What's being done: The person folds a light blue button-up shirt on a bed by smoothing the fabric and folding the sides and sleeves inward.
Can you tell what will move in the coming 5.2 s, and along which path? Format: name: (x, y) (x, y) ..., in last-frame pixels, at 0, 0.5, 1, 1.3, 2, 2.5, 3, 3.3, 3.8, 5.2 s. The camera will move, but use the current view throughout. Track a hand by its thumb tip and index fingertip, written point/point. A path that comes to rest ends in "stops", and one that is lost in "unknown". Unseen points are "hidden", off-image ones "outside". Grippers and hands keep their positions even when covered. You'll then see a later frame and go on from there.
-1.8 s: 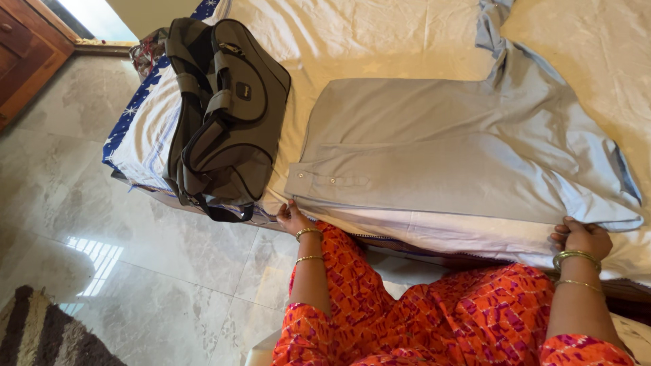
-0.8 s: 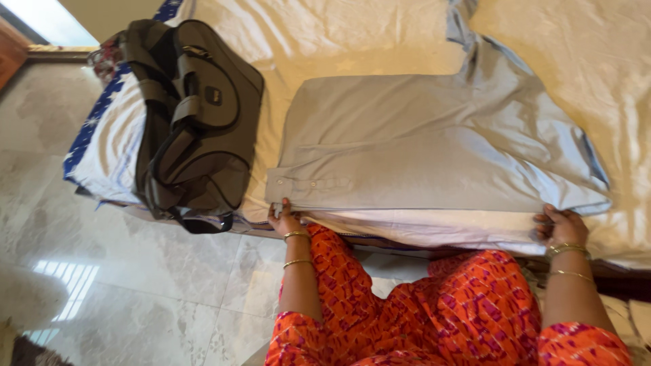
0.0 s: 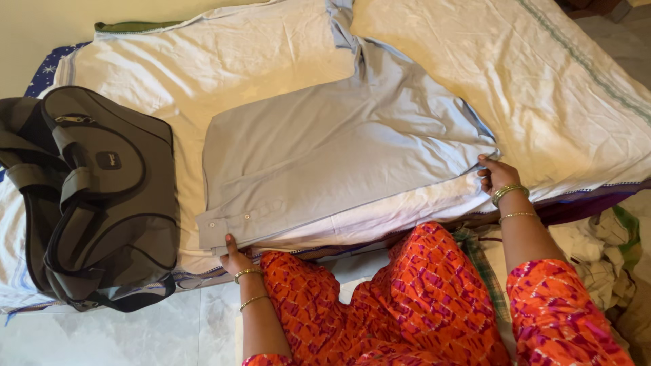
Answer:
light blue button-up shirt: (351, 144) (354, 145) (347, 141) (350, 140) (352, 141) (359, 137) (359, 137) (357, 136) (358, 139) (355, 131)
left hand: (228, 235)/(228, 237) (228, 236)/(229, 241) (261, 228)/(263, 228) (275, 225)/(278, 226) (279, 227)/(281, 230) (404, 207)/(400, 193) (335, 193)/(308, 175) (292, 199)/(260, 184) (266, 198)/(246, 187) (258, 199)/(239, 186)
right hand: (481, 157)/(481, 161) (483, 161)/(481, 167) (328, 215)/(323, 195) (305, 232)/(314, 202) (438, 172)/(466, 153) (436, 171)/(463, 152) (436, 173)/(463, 154) (437, 173)/(463, 154) (438, 173)/(463, 154) (299, 198)/(306, 170)

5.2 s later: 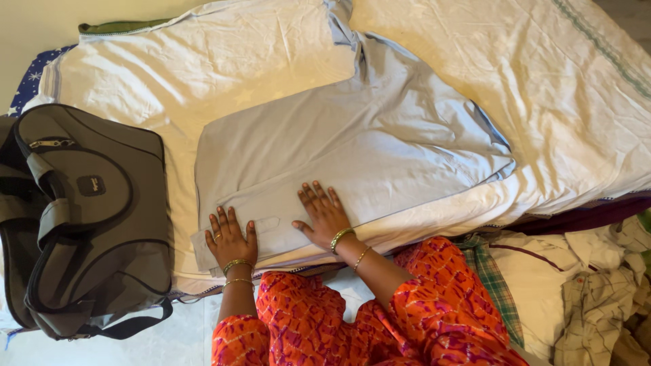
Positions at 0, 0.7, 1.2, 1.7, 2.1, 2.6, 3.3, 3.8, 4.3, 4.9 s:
light blue button-up shirt: (354, 145) (355, 148) (353, 148) (351, 147) (356, 141) (357, 143) (360, 144) (369, 147) (370, 147) (364, 152)
left hand: (251, 222)/(230, 208) (248, 224)/(227, 209) (248, 225)/(226, 210) (245, 225)/(225, 210) (245, 222)/(225, 207) (371, 198)/(357, 173) (410, 209)/(395, 176) (365, 226)/(345, 194) (318, 245)/(305, 212) (233, 268)/(229, 262)
right hand: (294, 223)/(301, 190) (351, 198)/(367, 168) (402, 180)/(420, 156) (430, 169)/(452, 148) (442, 170)/(450, 154) (441, 171)/(447, 157) (444, 175)/(450, 160) (450, 180)/(454, 170) (454, 186)/(456, 174) (458, 184)/(459, 172)

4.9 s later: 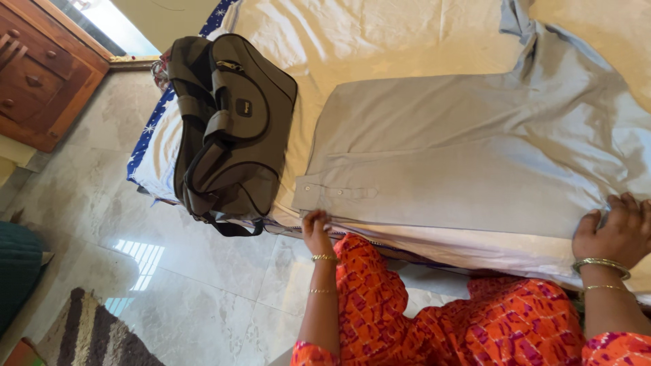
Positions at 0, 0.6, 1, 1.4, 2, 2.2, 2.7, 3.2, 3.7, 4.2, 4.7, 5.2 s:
left hand: (319, 217)/(317, 210) (319, 212)/(321, 214) (316, 217)/(316, 222) (317, 216)/(316, 224) (321, 212)/(317, 218) (322, 213)/(315, 218) (359, 211)/(341, 193) (446, 182)/(432, 156) stops
right hand: (601, 224)/(610, 211) (609, 223)/(615, 210) (607, 222)/(613, 209) (607, 223)/(614, 209) (607, 223)/(614, 209) (606, 221)/(615, 207) (601, 215)/(613, 205) (598, 216)/(614, 204) (599, 214)/(617, 201) (596, 196)/(614, 186) (498, 76)/(509, 65) (561, 62)/(578, 46)

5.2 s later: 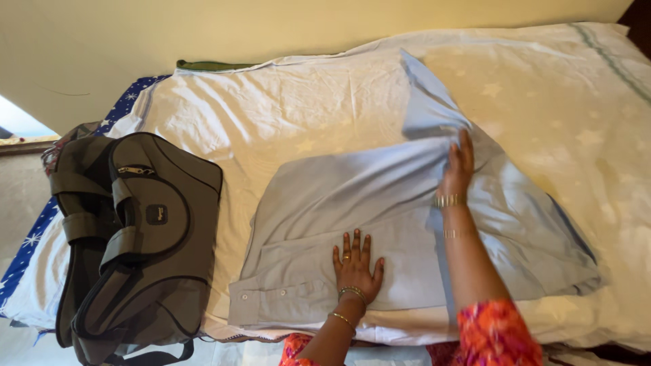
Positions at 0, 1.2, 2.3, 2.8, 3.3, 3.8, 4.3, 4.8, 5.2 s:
light blue button-up shirt: (412, 219) (409, 238) (417, 255) (415, 250) (415, 252) (414, 246) (415, 244) (441, 254) (442, 252)
left hand: (381, 259)/(367, 235) (345, 189)/(361, 168) (267, 231)/(246, 233) (252, 219)/(244, 224) (346, 234)/(330, 212) (348, 237)/(332, 215) stops
right hand: (452, 148)/(461, 134) (422, 247)/(430, 229) (426, 248)/(454, 226) (425, 248)/(453, 225) (427, 248)/(454, 226) (427, 175)/(432, 159) (507, 106)/(504, 110) outside (535, 174)/(542, 196)

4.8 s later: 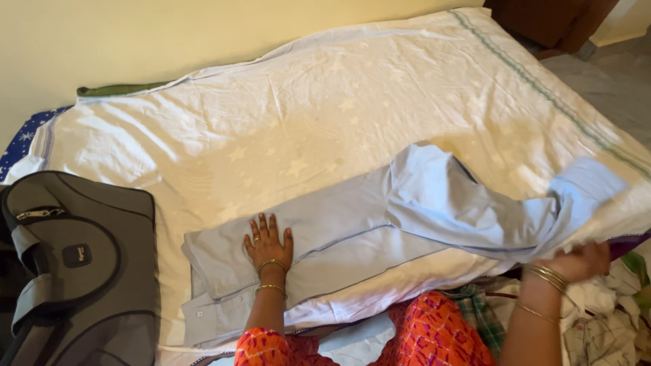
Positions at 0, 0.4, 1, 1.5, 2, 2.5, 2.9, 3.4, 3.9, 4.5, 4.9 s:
light blue button-up shirt: (374, 224) (377, 223) (378, 219) (374, 219) (371, 222) (364, 224) (361, 226) stops
left hand: (288, 230)/(271, 214) (290, 229)/(273, 213) (291, 229)/(274, 213) (290, 231)/(274, 215) (290, 231)/(273, 214) (287, 229)/(270, 214) (286, 229)/(267, 214) (208, 251)/(183, 245) (201, 255)/(177, 247) (240, 234)/(211, 223) (320, 258)/(300, 239)
right hand: (589, 243)/(592, 240) (436, 138)/(447, 156) (450, 157)/(462, 147) (439, 143)/(445, 150) (344, 175)/(339, 166) (376, 181)/(394, 161) (392, 175)/(410, 155) (394, 175)/(410, 155) (396, 174)/(412, 155) (365, 190)/(361, 177) (324, 246)/(331, 218)

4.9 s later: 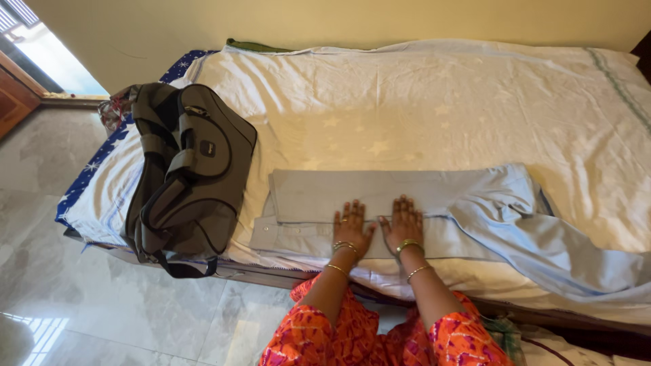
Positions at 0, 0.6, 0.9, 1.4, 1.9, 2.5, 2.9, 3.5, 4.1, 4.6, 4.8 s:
left hand: (375, 227)/(363, 206) (326, 230)/(311, 211) (322, 224)/(305, 208) (278, 223)/(262, 216) (264, 224)/(257, 227) (265, 219)/(256, 217) (395, 249)/(389, 227) (338, 225)/(315, 215) (290, 225)/(284, 213) (279, 220)/(277, 210) (279, 223)/(275, 210)
right hand: (381, 219)/(395, 200) (438, 229)/(453, 212) (440, 228)/(450, 212) (441, 228)/(451, 212) (445, 227)/(455, 213) (445, 228)/(456, 212) stops

